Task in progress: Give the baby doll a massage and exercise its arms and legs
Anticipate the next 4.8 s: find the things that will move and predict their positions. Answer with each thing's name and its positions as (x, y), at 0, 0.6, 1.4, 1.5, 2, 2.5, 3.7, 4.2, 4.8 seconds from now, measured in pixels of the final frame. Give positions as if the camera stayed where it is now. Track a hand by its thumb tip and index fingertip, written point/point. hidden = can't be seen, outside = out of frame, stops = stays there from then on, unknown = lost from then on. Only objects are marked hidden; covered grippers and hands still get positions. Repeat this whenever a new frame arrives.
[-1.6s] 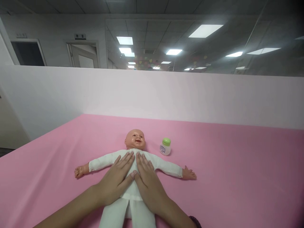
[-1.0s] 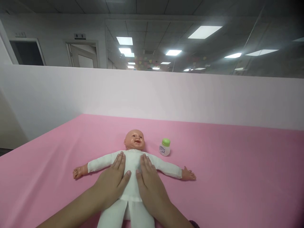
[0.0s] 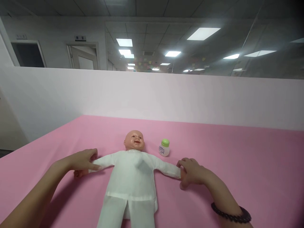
left hand: (100, 167)/(94, 162) (83, 175)/(88, 168) (113, 149)/(112, 149) (118, 154)/(119, 150) (117, 159)/(119, 155) (91, 173)/(101, 153) (92, 153)/(95, 149) (99, 143)/(100, 141) (95, 148)/(97, 147)
right hand: (186, 187)/(178, 170) (190, 185)/(184, 175) (167, 155)/(165, 159) (158, 156)/(155, 152) (153, 165)/(151, 155) (172, 175)/(170, 162) (183, 165)/(179, 153) (174, 155)/(174, 153) (180, 160)/(181, 155)

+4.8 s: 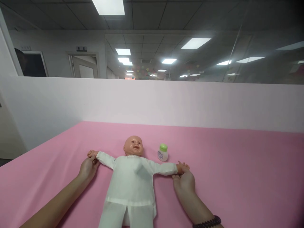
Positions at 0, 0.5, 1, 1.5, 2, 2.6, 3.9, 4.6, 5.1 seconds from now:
left hand: (95, 154)/(97, 153) (95, 153)/(97, 152) (115, 162)/(115, 152) (124, 173)/(131, 165) (99, 152)/(99, 149) (95, 161)/(94, 157) (121, 172)/(128, 164) (102, 154)/(101, 150) unknown
right hand: (179, 164)/(179, 159) (180, 163)/(181, 159) (160, 163)/(161, 151) (142, 190)/(128, 183) (173, 158)/(176, 151) (177, 167)/(177, 160) (144, 193)/(131, 185) (174, 158)/(177, 151) (177, 166)/(177, 160)

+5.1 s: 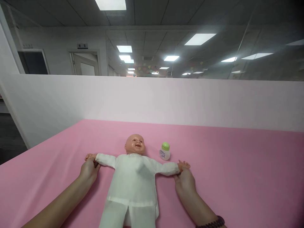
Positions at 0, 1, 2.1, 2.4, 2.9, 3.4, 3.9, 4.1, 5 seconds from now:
right hand: (180, 165)/(179, 159) (150, 185)/(140, 174) (183, 165)/(184, 162) (184, 167)/(185, 163) (178, 157)/(181, 154) (149, 181)/(144, 172) (147, 182)/(141, 172) (162, 163)/(165, 153) (177, 158)/(177, 158)

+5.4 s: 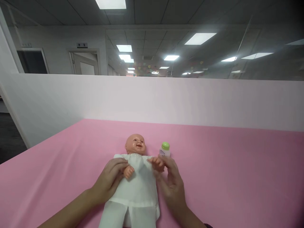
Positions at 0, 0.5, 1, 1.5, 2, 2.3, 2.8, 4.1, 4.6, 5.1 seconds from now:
left hand: (120, 173)/(127, 165) (121, 174)/(131, 169) (102, 152)/(102, 147) (95, 158)/(93, 154) (104, 152)/(103, 147) (120, 169)/(123, 159) (121, 174)/(130, 168) unknown
right hand: (158, 170)/(160, 158) (145, 186)/(135, 180) (176, 156)/(178, 150) (180, 163)/(181, 162) (175, 158)/(179, 151) (153, 181)/(151, 170) (148, 189)/(139, 182) (182, 158)/(181, 157) (151, 185)/(146, 175) (149, 188)/(139, 179)

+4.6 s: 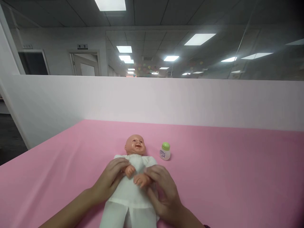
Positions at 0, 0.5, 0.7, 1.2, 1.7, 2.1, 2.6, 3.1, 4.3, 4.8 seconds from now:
left hand: (122, 172)/(129, 164) (122, 173)/(129, 165) (114, 161)/(114, 152) unknown
right hand: (151, 186)/(146, 175) (148, 188)/(139, 179) (158, 173)/(159, 160) (180, 159)/(181, 157) (182, 164)/(184, 162) (182, 165)/(186, 163) (181, 165)/(186, 165) (187, 165)/(190, 164) (187, 174)/(183, 167) (188, 171)/(182, 168)

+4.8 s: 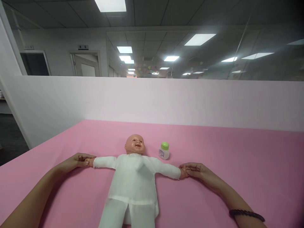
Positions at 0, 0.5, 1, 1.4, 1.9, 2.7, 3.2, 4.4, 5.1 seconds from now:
left hand: (91, 162)/(98, 159) (92, 164)/(97, 161) (91, 163)/(99, 160) (92, 164)/(100, 158) (90, 166)/(100, 158) (92, 155)/(96, 153) (90, 158)/(95, 154) stops

